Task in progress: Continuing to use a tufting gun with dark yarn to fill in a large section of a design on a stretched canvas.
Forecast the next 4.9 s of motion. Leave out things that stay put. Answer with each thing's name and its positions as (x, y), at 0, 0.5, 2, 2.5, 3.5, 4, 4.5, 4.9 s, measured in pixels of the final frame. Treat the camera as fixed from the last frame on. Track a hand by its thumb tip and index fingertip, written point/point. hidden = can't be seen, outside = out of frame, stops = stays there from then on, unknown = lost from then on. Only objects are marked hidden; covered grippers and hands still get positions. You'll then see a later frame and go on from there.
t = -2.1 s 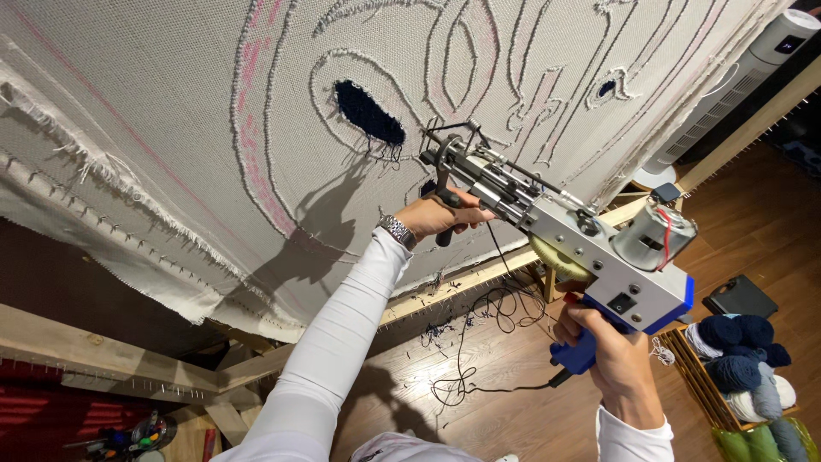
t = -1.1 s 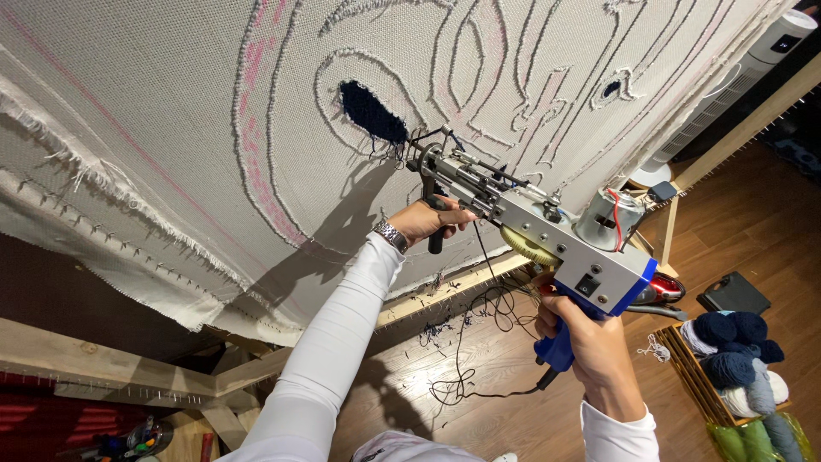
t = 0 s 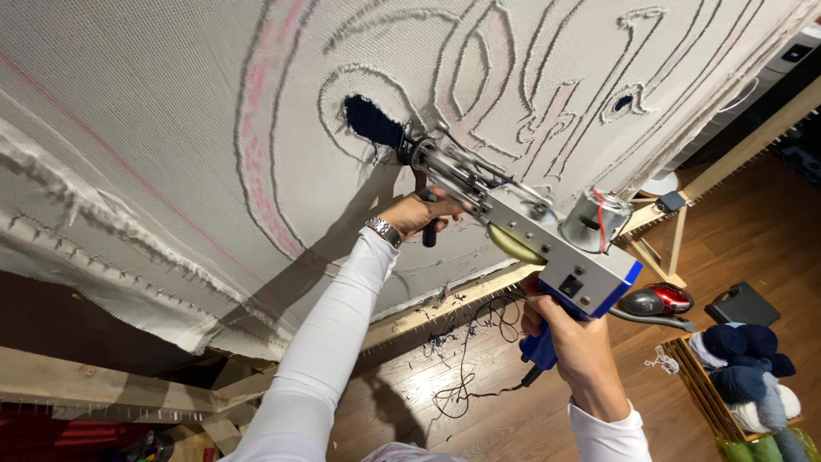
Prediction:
silver and blue tufting gun: (539, 234) (556, 254) (603, 312) (676, 306) (595, 351) (636, 341) (648, 329) (660, 320)
dark yarn strand: (477, 249) (474, 258) (507, 354) (574, 335) (515, 415) (562, 394) (582, 390) (594, 382)
left hand: (464, 214)/(466, 218) (478, 229)/(461, 224) (521, 320)/(504, 321) (546, 364)/(516, 329) (505, 377)/(497, 385) (553, 377)/(530, 360) (581, 376)/(544, 352) (608, 367)/(561, 341)
right hand: (536, 305)/(541, 316) (556, 324)/(553, 317) (634, 372)/(625, 356) (696, 369)/(700, 367) (654, 403)/(650, 399) (678, 394)/(665, 393) (674, 382)/(664, 375) (678, 371)/(661, 354)

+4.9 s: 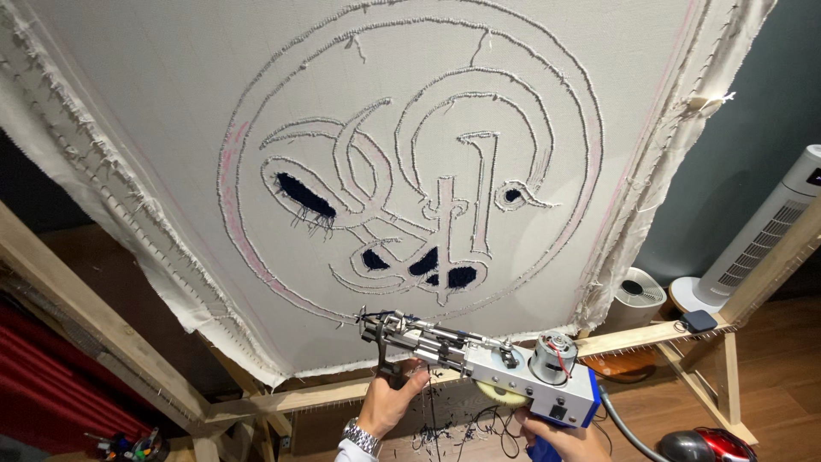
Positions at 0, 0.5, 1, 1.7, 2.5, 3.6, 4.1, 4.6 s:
silver and blue tufting gun: (507, 367) (510, 364) (518, 348) (481, 275) (448, 241) stops
dark yarn strand: (432, 408) (436, 417) (430, 384) (402, 303) (389, 282) stops
left hand: (424, 382)/(423, 372) (434, 380)/(427, 366) (435, 353)/(432, 335) (406, 264)/(416, 254) (388, 234)/(402, 231) (386, 234)/(399, 232) (388, 236)/(400, 237) (391, 243)/(401, 244)
right hand: (523, 423)/(522, 411) (525, 419)/(528, 419) (529, 412)/(524, 401) (480, 339)/(484, 344) (435, 295)/(436, 285) (428, 293)/(430, 292) (439, 297)/(439, 298) (431, 295)/(428, 288)

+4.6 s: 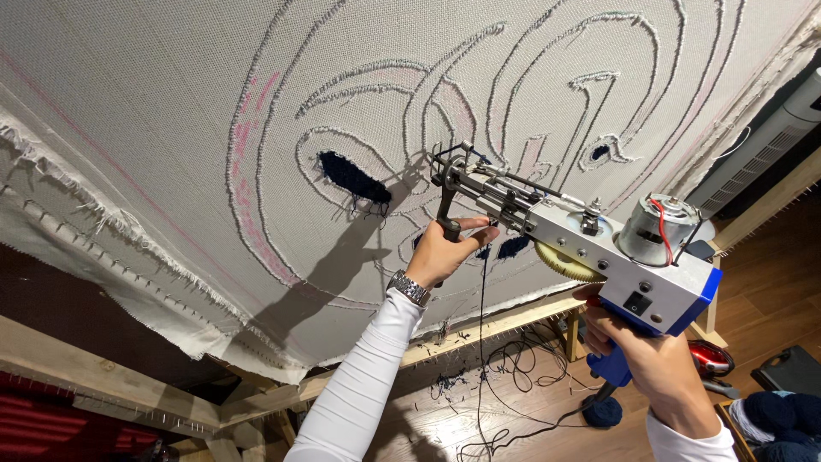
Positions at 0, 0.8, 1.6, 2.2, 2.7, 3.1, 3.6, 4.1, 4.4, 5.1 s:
silver and blue tufting gun: (584, 239) (567, 222) (591, 242) (589, 235) (582, 231) (575, 226) (554, 212) (557, 204) (560, 196) (564, 192)
dark yarn strand: (484, 285) (477, 275) (491, 283) (489, 279) (485, 274) (483, 271) (473, 260) (478, 261) (457, 261) (459, 261)
left hand: (496, 237)/(491, 230) (484, 222)/(480, 217) (498, 241)/(496, 231) (497, 236)/(494, 229) (492, 232)/(491, 224) (488, 226)/(486, 221) (475, 213)/(471, 209) (472, 210)/(467, 206) (476, 206)/(469, 205) (476, 202)/(469, 198)
right hand: (593, 316)/(578, 303) (578, 297)/(566, 287) (602, 312)/(586, 304) (598, 308)/(590, 303) (589, 301)/(581, 297) (586, 294)/(586, 296) (566, 276)/(550, 265) (568, 267)/(560, 258) (572, 262)/(563, 257) (574, 260)/(563, 256)

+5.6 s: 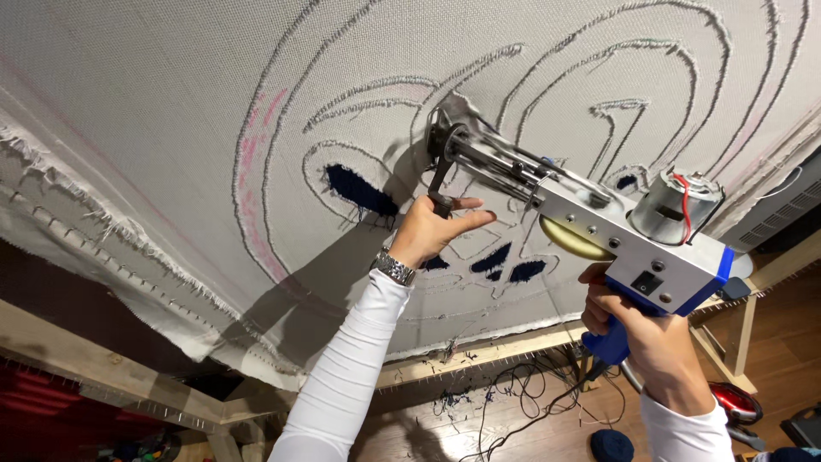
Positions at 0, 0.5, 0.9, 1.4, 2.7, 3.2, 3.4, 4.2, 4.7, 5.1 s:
silver and blue tufting gun: (593, 218) (607, 214) (622, 241) (692, 273) (622, 245) (590, 226) (583, 223) (608, 224) (671, 266) (641, 286)
dark yarn strand: (485, 282) (494, 289) (505, 294) (551, 314) (503, 299) (490, 283) (488, 281) (540, 277) (555, 304) (529, 327)
left hand: (489, 221)/(482, 210) (495, 215)/(488, 200) (510, 231)/(504, 200) (562, 265)/(573, 266) (517, 255)/(530, 245) (509, 225)/(502, 223) (499, 222)/(496, 205) (509, 218)/(508, 196) (539, 247)/(549, 245) (537, 283)/(539, 279)
right hand: (596, 296)/(583, 288) (607, 293)/(589, 282) (632, 324)/(602, 300) (689, 368)/(690, 369) (623, 336)/(614, 322) (592, 311)/(577, 295) (583, 304)/(571, 295) (606, 307)/(589, 280) (669, 359)/(644, 330) (645, 374)/(640, 360)

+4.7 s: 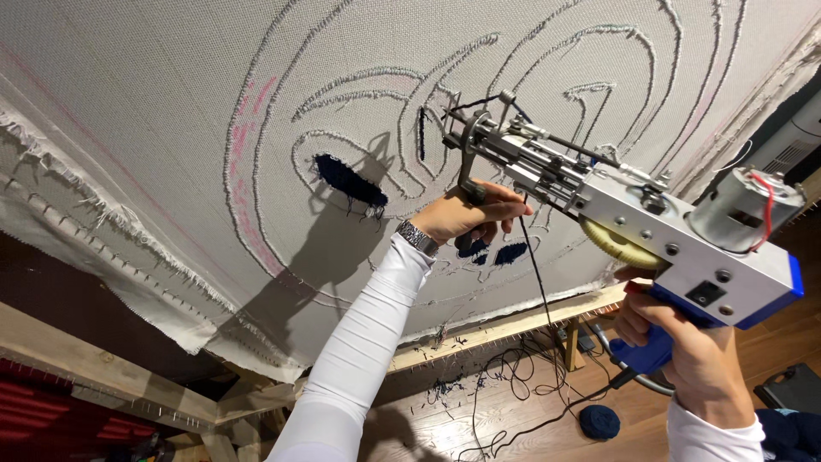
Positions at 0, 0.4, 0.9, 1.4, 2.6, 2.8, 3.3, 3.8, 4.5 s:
silver and blue tufting gun: (635, 223) (611, 245) (585, 238) (572, 228) (639, 282) (617, 271) (513, 240) (516, 256) (566, 257)
dark yarn strand: (535, 267) (512, 292) (503, 288) (496, 281) (543, 323) (521, 327) (539, 307) (691, 208) (442, 334)
left hand: (518, 216)/(527, 214) (518, 251)/(520, 248) (502, 250)/(510, 243) (495, 241)/(501, 233) (536, 279)/(523, 290) (520, 273)/(508, 282) (449, 254)/(435, 271) (448, 264)/(431, 277) (475, 263)/(469, 275)
right hand: (636, 305)/(614, 283) (617, 323)/(612, 311) (592, 316)/(586, 307) (579, 304)/(572, 293) (610, 366)/(580, 338) (526, 396)/(525, 384) (723, 328)/(718, 342) (650, 182)/(648, 172) (593, 320)/(588, 317)

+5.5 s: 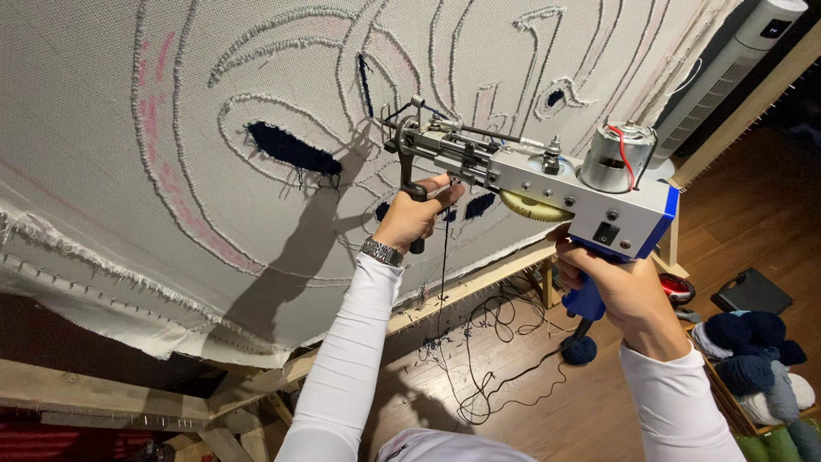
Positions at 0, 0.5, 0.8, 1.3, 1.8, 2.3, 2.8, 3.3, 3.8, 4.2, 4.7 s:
silver and blue tufting gun: (546, 184) (534, 181) (520, 170) (501, 161) (506, 152) (508, 144) (514, 135) (519, 135) (552, 170) (571, 189) (599, 218)
dark yarn strand: (445, 254) (438, 249) (432, 239) (421, 232) (422, 226) (426, 222) (413, 219) (424, 219) (432, 241) (450, 248) (459, 276)
left hand: (459, 199)/(450, 187) (451, 194)/(445, 185) (442, 184)/(434, 175) (431, 174)/(420, 163) (428, 169)/(415, 153) (427, 166)/(420, 144) (428, 152)/(425, 137) (429, 155)/(425, 140) (453, 172)/(460, 172) (468, 186)/(475, 186) (488, 222)/(494, 220)
right hand: (557, 259)/(562, 263) (544, 254)/(541, 246) (528, 241)/(523, 234) (512, 219)/(506, 211) (517, 217)/(513, 211) (520, 220)/(513, 209) (530, 203)/(526, 190) (533, 209)/(524, 198) (568, 245)/(550, 230) (590, 264)/(578, 253) (617, 289)/(597, 273)

